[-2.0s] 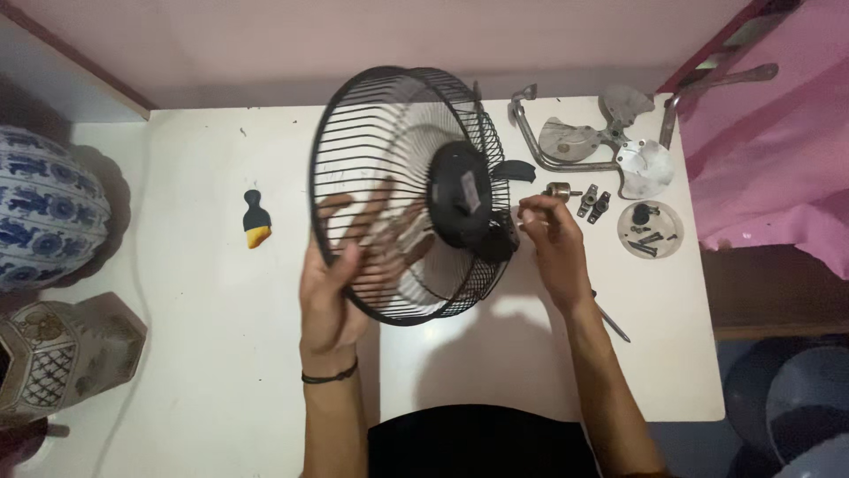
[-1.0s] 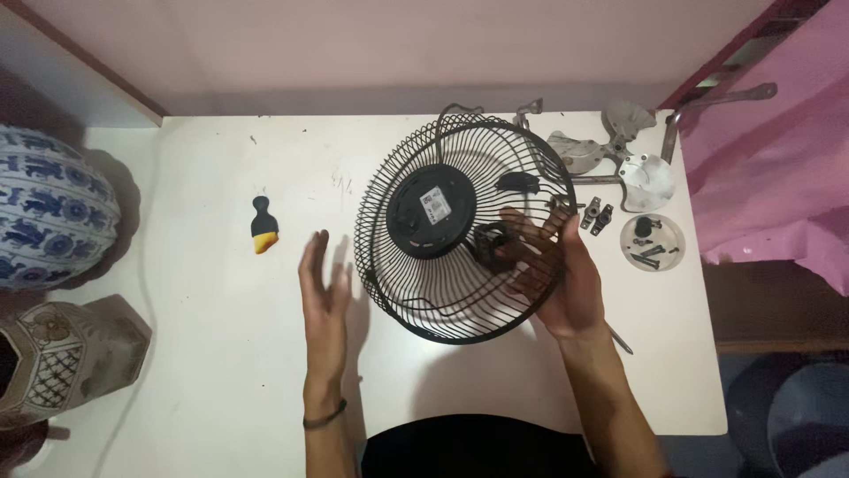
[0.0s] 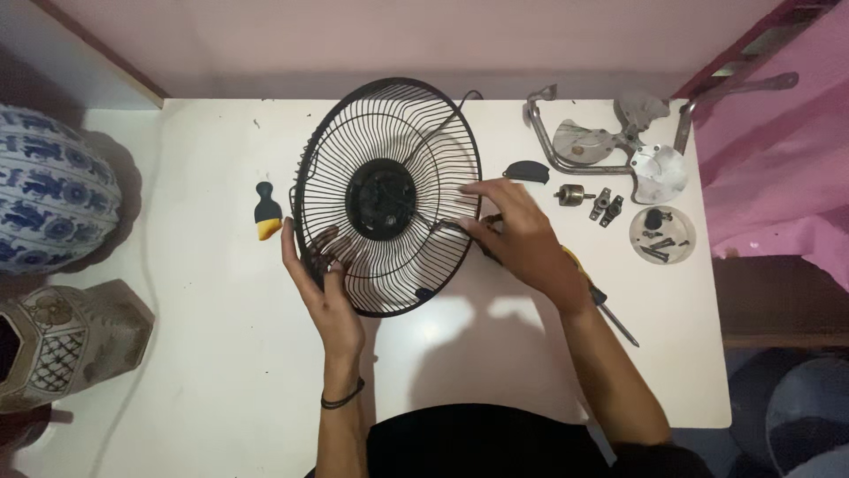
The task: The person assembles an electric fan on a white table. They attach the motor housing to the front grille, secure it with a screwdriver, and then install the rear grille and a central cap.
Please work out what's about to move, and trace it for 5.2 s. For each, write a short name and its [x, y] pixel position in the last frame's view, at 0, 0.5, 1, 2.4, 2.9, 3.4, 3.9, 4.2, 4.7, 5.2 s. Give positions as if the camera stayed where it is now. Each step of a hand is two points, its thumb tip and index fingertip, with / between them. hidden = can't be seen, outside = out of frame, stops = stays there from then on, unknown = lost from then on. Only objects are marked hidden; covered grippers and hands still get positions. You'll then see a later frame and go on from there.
black wire fan grille: [386, 198] [379, 210] [401, 239] stops
dark motor stator block: [492, 235] [501, 243] [532, 227] [521, 222] [522, 221] [527, 221] [525, 218] [509, 226] [527, 214] [527, 214]
left hand: [334, 267]/[286, 220] [320, 266]/[292, 229] [326, 270]/[321, 245] [377, 232]/[386, 218] [382, 226]/[385, 217] [364, 260]/[373, 245] [375, 271]/[372, 246] [394, 278]/[374, 233] [417, 255]/[397, 213] [420, 248]/[404, 214]
right hand: [458, 227]/[463, 185] [495, 273]/[498, 214] [517, 260]/[536, 196] [504, 248]/[523, 196] [506, 249]/[524, 196] [515, 256]/[537, 200] [505, 239]/[529, 192] [486, 243]/[504, 208] [474, 254]/[490, 240] [481, 250]/[489, 225]

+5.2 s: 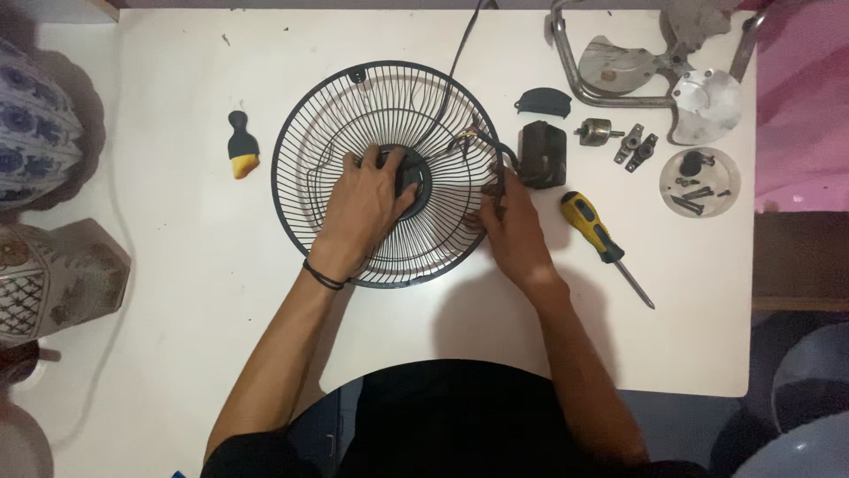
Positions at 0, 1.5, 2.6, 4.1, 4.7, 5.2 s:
black wire fan grille: [391, 177] [393, 176] [409, 186] stops
left hand: [414, 189]/[397, 150] [369, 194]/[375, 185] [484, 207]/[489, 177] [633, 211]/[684, 185] [642, 217]/[685, 191] [618, 234]/[639, 210]
right hand: [484, 193]/[494, 164] [487, 193]/[496, 152] [571, 234]/[570, 202] [730, 219]/[735, 208] [719, 223]/[720, 208] [717, 220]/[719, 207]

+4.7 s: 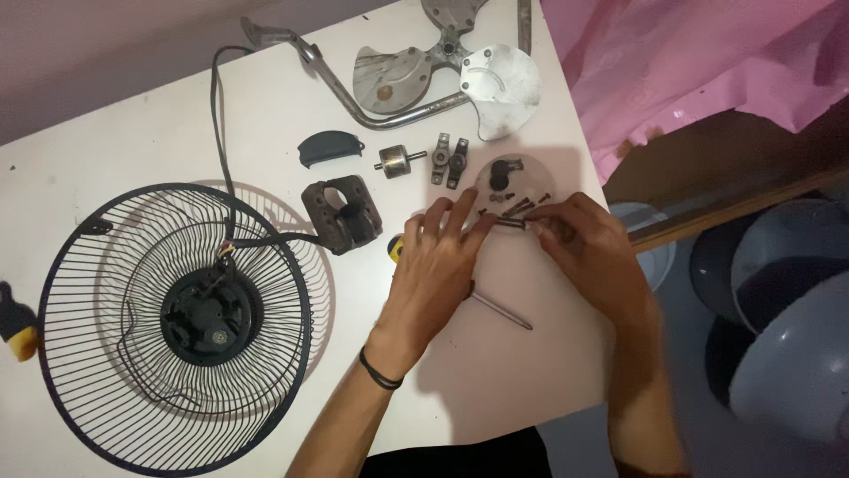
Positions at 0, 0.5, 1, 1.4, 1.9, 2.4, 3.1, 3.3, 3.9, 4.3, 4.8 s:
dark motor stator block: [342, 214] [342, 214] [342, 214] [342, 214] [342, 214] [354, 209] [351, 209] [350, 207] [347, 241] [342, 256] [346, 251]
left hand: [458, 253]/[486, 214] [434, 288]/[442, 257] [423, 298]/[434, 264] [382, 292]/[388, 256] [201, 284]/[205, 245] [129, 339]/[131, 307] [200, 318]/[196, 279] [218, 307]/[216, 267] [243, 316]/[234, 274] [279, 319]/[242, 288] [330, 369]/[320, 334]
right hand: [535, 229]/[531, 213] [528, 230]/[526, 215] [515, 241]/[510, 219] [480, 256]/[475, 237] [386, 262]/[390, 202] [344, 249]/[376, 199] [350, 252]/[366, 176] [354, 251]/[357, 175] [355, 283]/[355, 212] [354, 301]/[355, 226] [354, 298]/[354, 221]

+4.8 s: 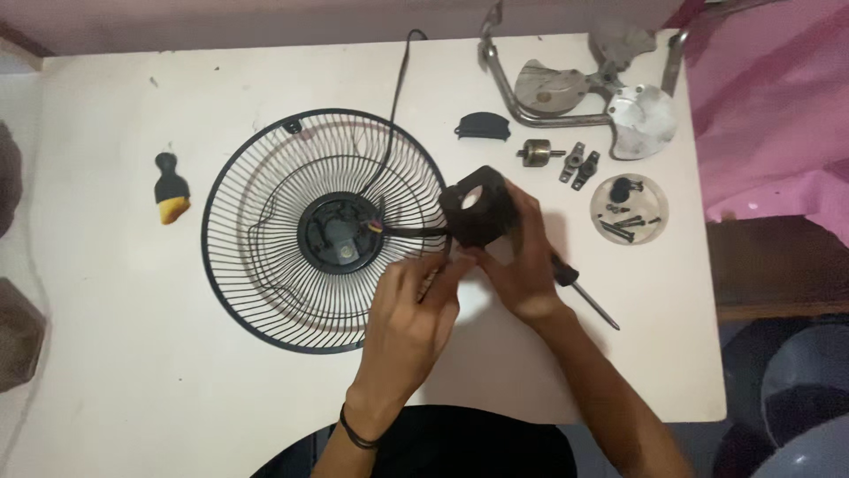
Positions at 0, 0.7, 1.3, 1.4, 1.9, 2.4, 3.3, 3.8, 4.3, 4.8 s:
dark motor stator block: [479, 207] [496, 180] [494, 176] [495, 176] [490, 178] [486, 178] [483, 179] stops
left hand: [451, 294]/[460, 258] [456, 308]/[461, 274] [454, 307]/[458, 272] [453, 310]/[458, 272] [458, 312]/[454, 267] [452, 313]/[449, 269] [397, 332]/[387, 286] [401, 321]/[391, 286] [397, 326]/[396, 288] [395, 335]/[396, 287]
right hand: [466, 253]/[503, 181] [489, 215]/[525, 154] [489, 210]/[524, 152] [490, 211]/[523, 152] [487, 216]/[518, 156] [485, 213]/[517, 154] [490, 214]/[514, 155] [486, 214]/[512, 158] [488, 215]/[512, 164] [497, 195]/[503, 161]

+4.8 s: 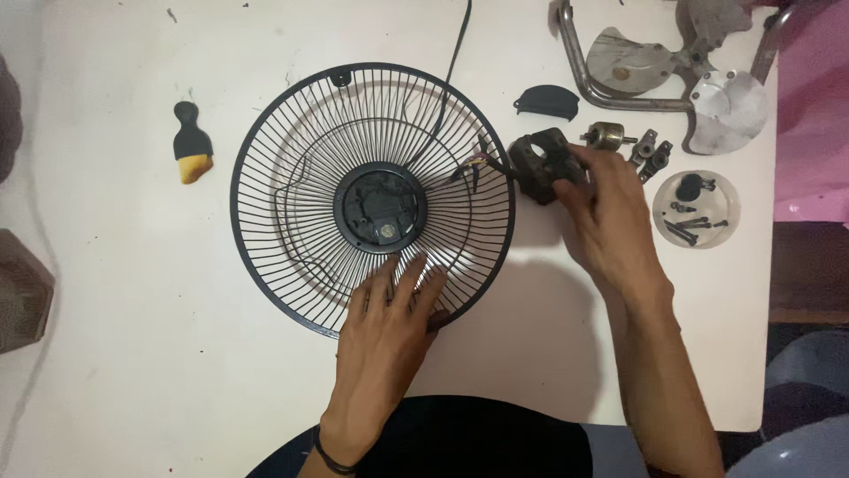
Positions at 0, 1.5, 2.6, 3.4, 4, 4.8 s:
small curved black plastic cover: [547, 101] [436, 239] [397, 229] [399, 223] stops
left hand: [430, 321]/[437, 270] [424, 292]/[407, 245] [374, 248]/[361, 222] [349, 278]/[358, 230] stops
right hand: [559, 181]/[571, 143] [440, 233]/[447, 200] [421, 237]/[414, 208] [426, 238]/[421, 207] stops

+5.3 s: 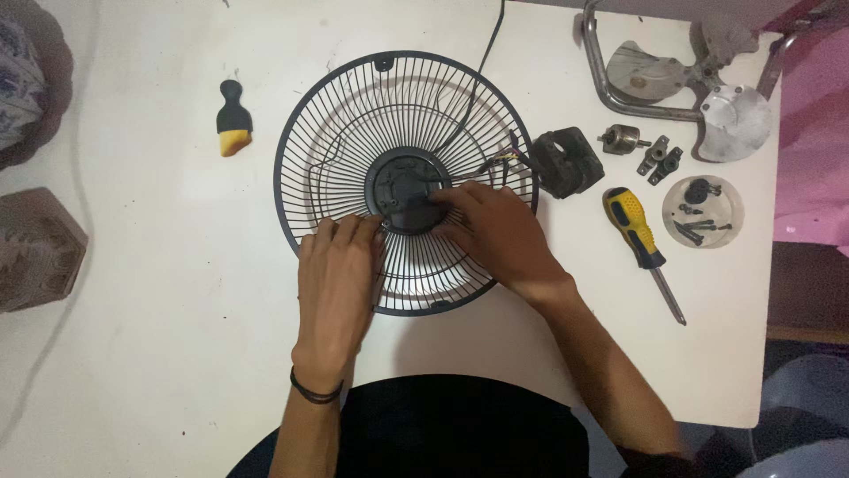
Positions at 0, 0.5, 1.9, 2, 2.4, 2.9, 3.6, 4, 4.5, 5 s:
small curved black plastic cover: [414, 212] [414, 211] [401, 201] stops
yellow and black screwdriver: [643, 251] [643, 251] [567, 92] [459, 73] [351, 76] [364, 76] [359, 97] [349, 109] [340, 109] [343, 98]
left hand: [378, 241]/[375, 220] [383, 233]/[379, 211] [327, 170]/[347, 141] [333, 161]/[353, 146] [338, 145]/[347, 150] [346, 149]/[353, 152] [354, 157]/[349, 155] [359, 155]/[349, 150] stops
right hand: [437, 231]/[434, 198] [435, 227]/[436, 192] [598, 93]/[669, 2] [494, 72]/outside [369, 78]/outside [380, 78]/outside [346, 131]/[345, 58] [344, 139]/[349, 66] [351, 134]/[337, 81] [337, 134]/[342, 62]

